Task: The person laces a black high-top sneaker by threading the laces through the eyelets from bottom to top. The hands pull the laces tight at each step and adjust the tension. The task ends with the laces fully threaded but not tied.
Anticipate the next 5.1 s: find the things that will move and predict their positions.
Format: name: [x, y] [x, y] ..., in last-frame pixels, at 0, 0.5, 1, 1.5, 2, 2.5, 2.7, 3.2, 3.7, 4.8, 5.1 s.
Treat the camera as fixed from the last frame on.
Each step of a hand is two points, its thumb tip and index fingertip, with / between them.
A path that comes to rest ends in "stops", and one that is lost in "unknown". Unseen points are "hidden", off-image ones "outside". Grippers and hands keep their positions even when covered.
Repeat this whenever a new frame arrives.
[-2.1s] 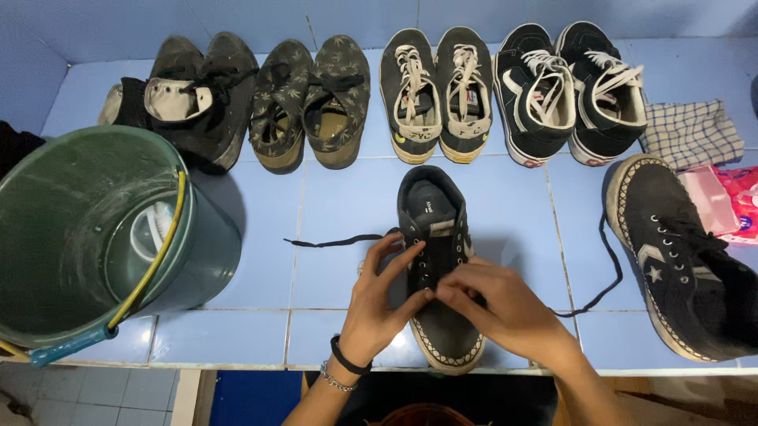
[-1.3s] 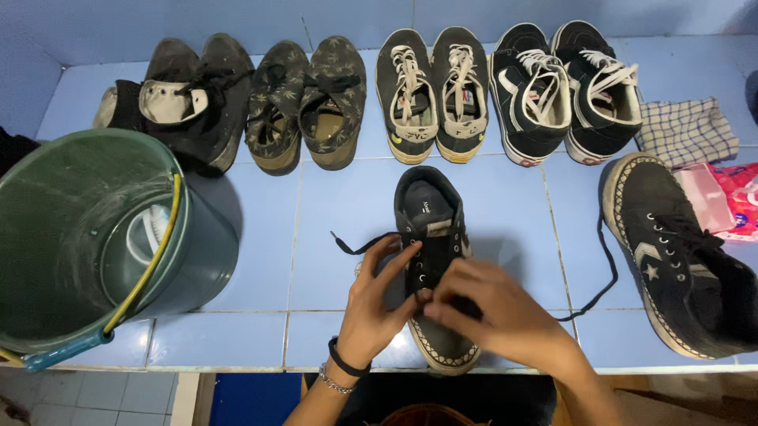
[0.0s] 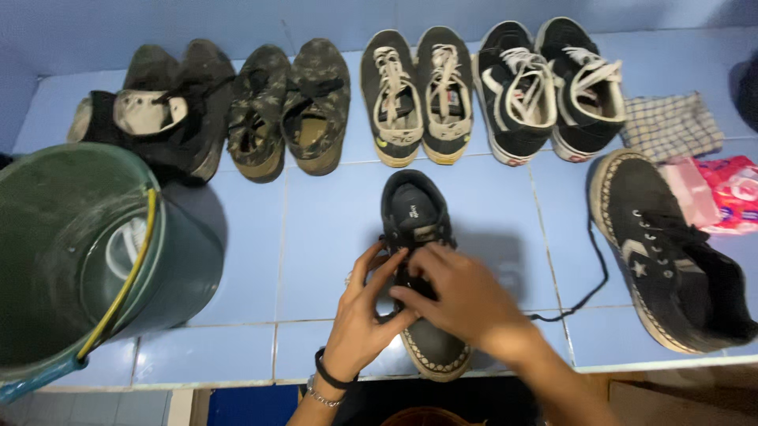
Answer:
black shoelace: [415, 277] [416, 274] [421, 265] [411, 276] [432, 297] [415, 280] [415, 282] [431, 295] [474, 304] [468, 294] [464, 300]
left hand: [413, 307]/[404, 252] [413, 305]/[404, 252] [419, 309]/[403, 253] [418, 308]/[403, 253] [420, 308]/[404, 250] [416, 305]/[402, 250] [420, 307]/[403, 251] [420, 309]/[404, 253] [391, 305]/[401, 251] [420, 300]/[420, 270] [419, 300]/[421, 277]
right hand: [395, 291]/[417, 279] [407, 292]/[425, 305] [443, 276]/[426, 259] [400, 284]/[420, 284] [435, 307]/[454, 318] [401, 285]/[417, 271] [407, 284]/[418, 284] [430, 303]/[432, 306] [378, 329]/[388, 337] [474, 303]/[469, 297] [446, 309]/[459, 287]

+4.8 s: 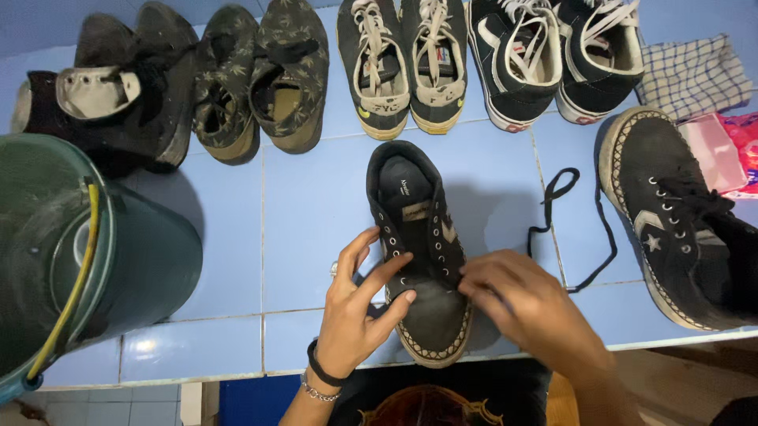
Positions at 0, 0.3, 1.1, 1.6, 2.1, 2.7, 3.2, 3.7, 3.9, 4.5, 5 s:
black shoelace: [462, 282] [459, 288] [492, 259] [472, 214] [440, 263] [425, 263] [406, 259] [388, 257] [392, 262] [433, 269] [449, 272]
left hand: [410, 290]/[409, 258] [408, 290]/[410, 266] [405, 292]/[409, 267] [404, 294]/[409, 267] [402, 283]/[402, 264] [412, 274]/[416, 267] [325, 239]/[341, 251] [284, 248]/[220, 214] [332, 267]/[290, 240] [438, 299]/[415, 231] [431, 295]/[416, 233]
right hand: [469, 291]/[464, 285] [439, 299]/[452, 274] [466, 260]/[481, 269] [472, 185]/[443, 162] [456, 275]/[446, 261] [436, 274]/[433, 267] [447, 270]/[439, 274] [449, 265]/[436, 262] [449, 273]/[434, 264] [441, 277]/[446, 288] [456, 284]/[459, 278]

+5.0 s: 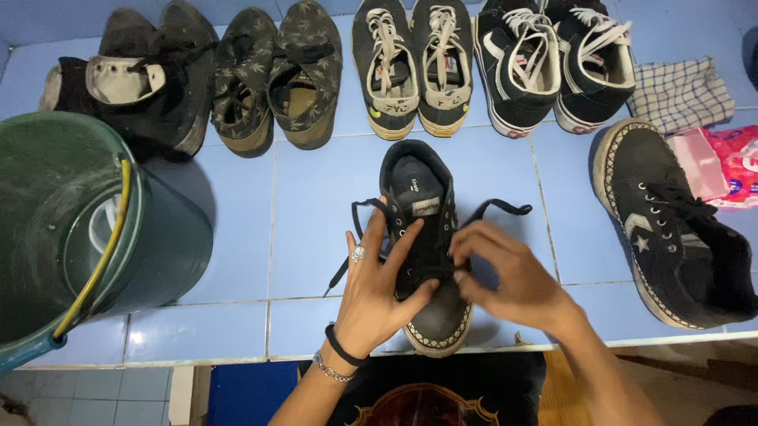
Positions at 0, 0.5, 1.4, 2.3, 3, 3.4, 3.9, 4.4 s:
black shoelace: [450, 266] [459, 247] [501, 282] [516, 269] [547, 251] [524, 256] [483, 263] [430, 260]
left hand: [433, 285]/[421, 225] [432, 286]/[419, 224] [433, 288]/[420, 224] [434, 287]/[419, 224] [432, 288]/[415, 225] [432, 287]/[417, 225] [431, 286]/[414, 227] [413, 270]/[399, 251]
right hand: [458, 273]/[461, 268] [455, 246]/[447, 248] [483, 253]/[518, 260] [641, 243]/[537, 277] [644, 269]/[649, 289] [693, 266]/[605, 265] [581, 206]/[602, 209] [440, 266]/[438, 246]

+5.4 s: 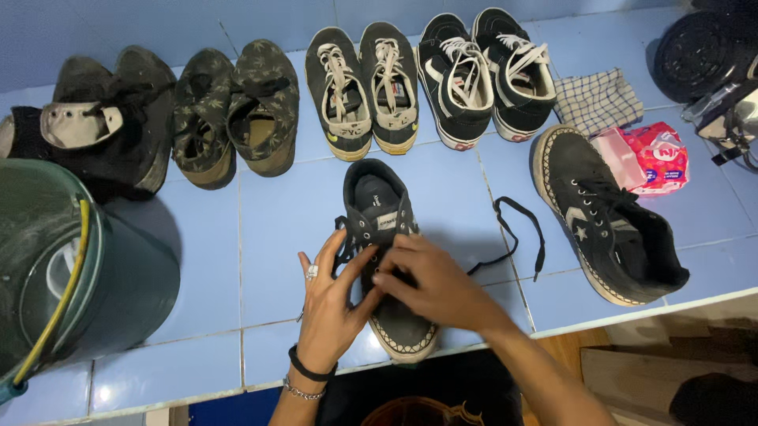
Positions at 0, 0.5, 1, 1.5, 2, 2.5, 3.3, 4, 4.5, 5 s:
black shoelace: [391, 272] [392, 276] [409, 282] [378, 268] [411, 264] [379, 272] [378, 267] [392, 265] [404, 275] [392, 268]
right hand: [374, 277]/[384, 284] [375, 284]/[389, 284] [408, 286]/[410, 303] [367, 282]/[379, 280] [421, 258]/[409, 262] [371, 284]/[380, 285] [370, 271]/[384, 270] [389, 268]/[389, 254] [385, 282]/[396, 284] [372, 272]/[389, 257]

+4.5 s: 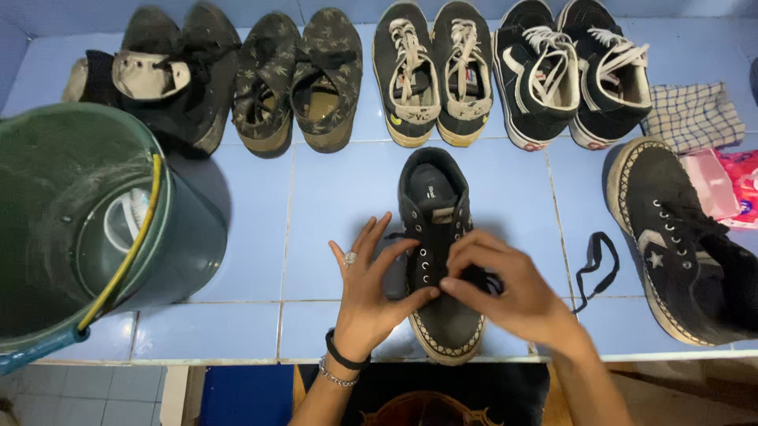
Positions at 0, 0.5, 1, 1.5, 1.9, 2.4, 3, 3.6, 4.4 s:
black shoelace: [464, 277] [451, 267] [473, 278] [454, 262] [455, 261] [445, 269] [481, 270] [529, 297] [517, 307]
right hand: [444, 281]/[454, 285] [429, 268]/[448, 256] [480, 274]/[490, 290] [439, 271]/[450, 241] [452, 261]/[457, 269] [425, 280]/[443, 260] [490, 245]/[480, 255] [561, 223]/[598, 177] [506, 321]/[524, 333]

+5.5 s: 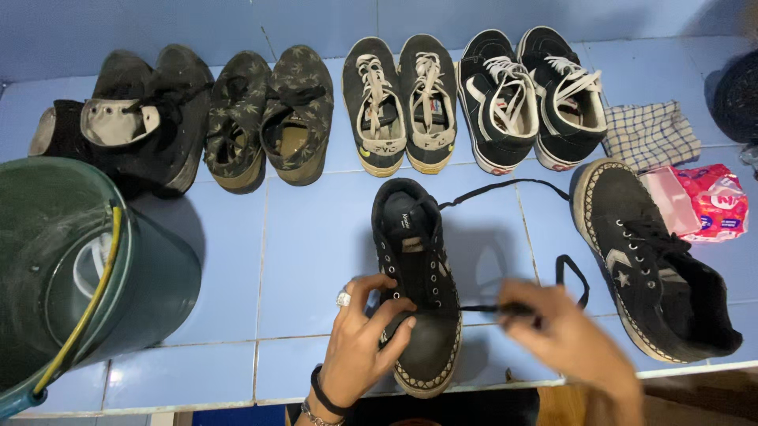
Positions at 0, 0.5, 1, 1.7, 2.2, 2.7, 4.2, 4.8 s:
black shoelace: [509, 311] [463, 227] [437, 266] [420, 278] [422, 277] [440, 289] [433, 301] [437, 302]
left hand: [409, 318]/[410, 306] [416, 322]/[399, 316] [425, 326]/[417, 292] [408, 299]/[396, 293] [424, 335]/[416, 283] [444, 329]/[439, 286] [437, 317]/[428, 291] [435, 323]/[429, 292]
right hand: [505, 320]/[501, 325] [463, 217]/[455, 216] [446, 312]/[459, 323] [428, 315]/[429, 306] [430, 311]/[426, 309] [446, 321]/[439, 305] [439, 319]/[433, 310] [452, 314]/[443, 304]

